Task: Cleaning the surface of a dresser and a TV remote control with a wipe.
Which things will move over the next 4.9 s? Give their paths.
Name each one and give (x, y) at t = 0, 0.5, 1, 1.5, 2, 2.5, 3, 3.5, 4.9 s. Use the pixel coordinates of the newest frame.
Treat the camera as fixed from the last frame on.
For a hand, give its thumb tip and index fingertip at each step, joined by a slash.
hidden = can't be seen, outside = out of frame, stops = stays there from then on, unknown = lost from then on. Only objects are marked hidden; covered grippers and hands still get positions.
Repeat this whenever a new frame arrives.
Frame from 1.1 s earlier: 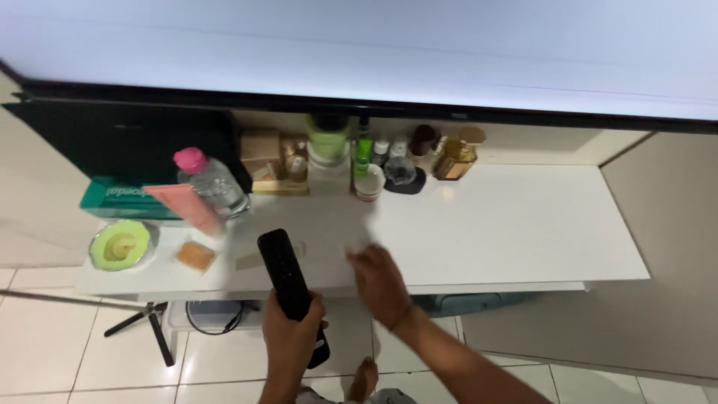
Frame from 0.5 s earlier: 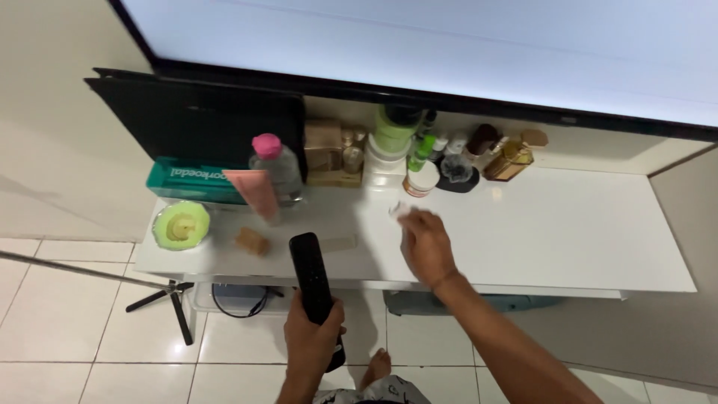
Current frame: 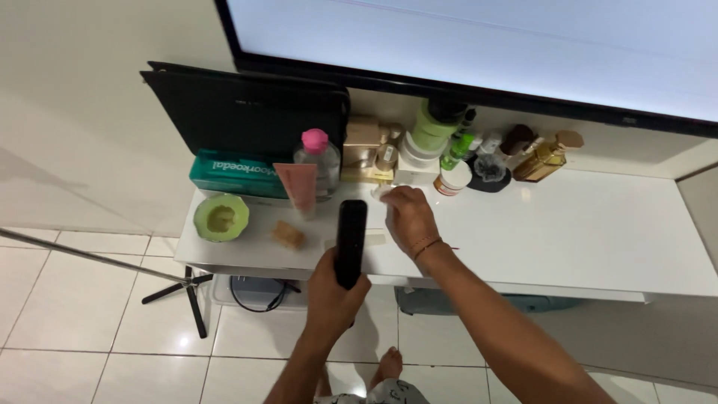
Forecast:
black TV remote control: (349, 264) (336, 261) (332, 256) (311, 294) (335, 308) (439, 330) (557, 391) (566, 381) outside
white cleaning wipe: (383, 193) (407, 190) (405, 252) (407, 255) (426, 262) (480, 276) (668, 273) (627, 265) outside
left hand: (361, 276)/(348, 257) (352, 273)/(343, 261) (351, 265)/(343, 251) (331, 302)/(316, 293) (352, 322)/(343, 303) (456, 351)/(446, 329) (581, 393)/(564, 375) (586, 381)/(570, 369) outside
right hand: (391, 206)/(379, 200) (411, 206)/(400, 195) (411, 272)/(405, 252) (409, 276)/(402, 263) (424, 278)/(425, 275) (476, 289)/(472, 279) (665, 275)/(657, 274) (625, 271)/(616, 272) outside

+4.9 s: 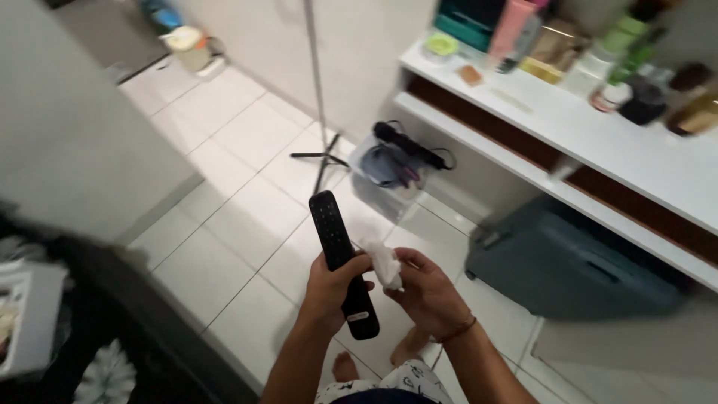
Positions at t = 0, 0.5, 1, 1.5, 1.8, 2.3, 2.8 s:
black TV remote control: (343, 265) (186, 301) (98, 351) (109, 366) (107, 378) outside outside
white cleaning wipe: (383, 264) (238, 264) (133, 312) (127, 322) (114, 330) outside outside
left hand: (366, 257)/(361, 251) (202, 283)/(207, 270) (114, 326)/(111, 323) (118, 333)/(112, 333) (104, 347)/(102, 352) outside outside
right hand: (402, 262)/(393, 252) (260, 261)/(248, 249) (156, 295)/(143, 297) (150, 314)/(131, 311) (130, 309)/(125, 313) (17, 295)/(15, 298) outside/(2, 282)

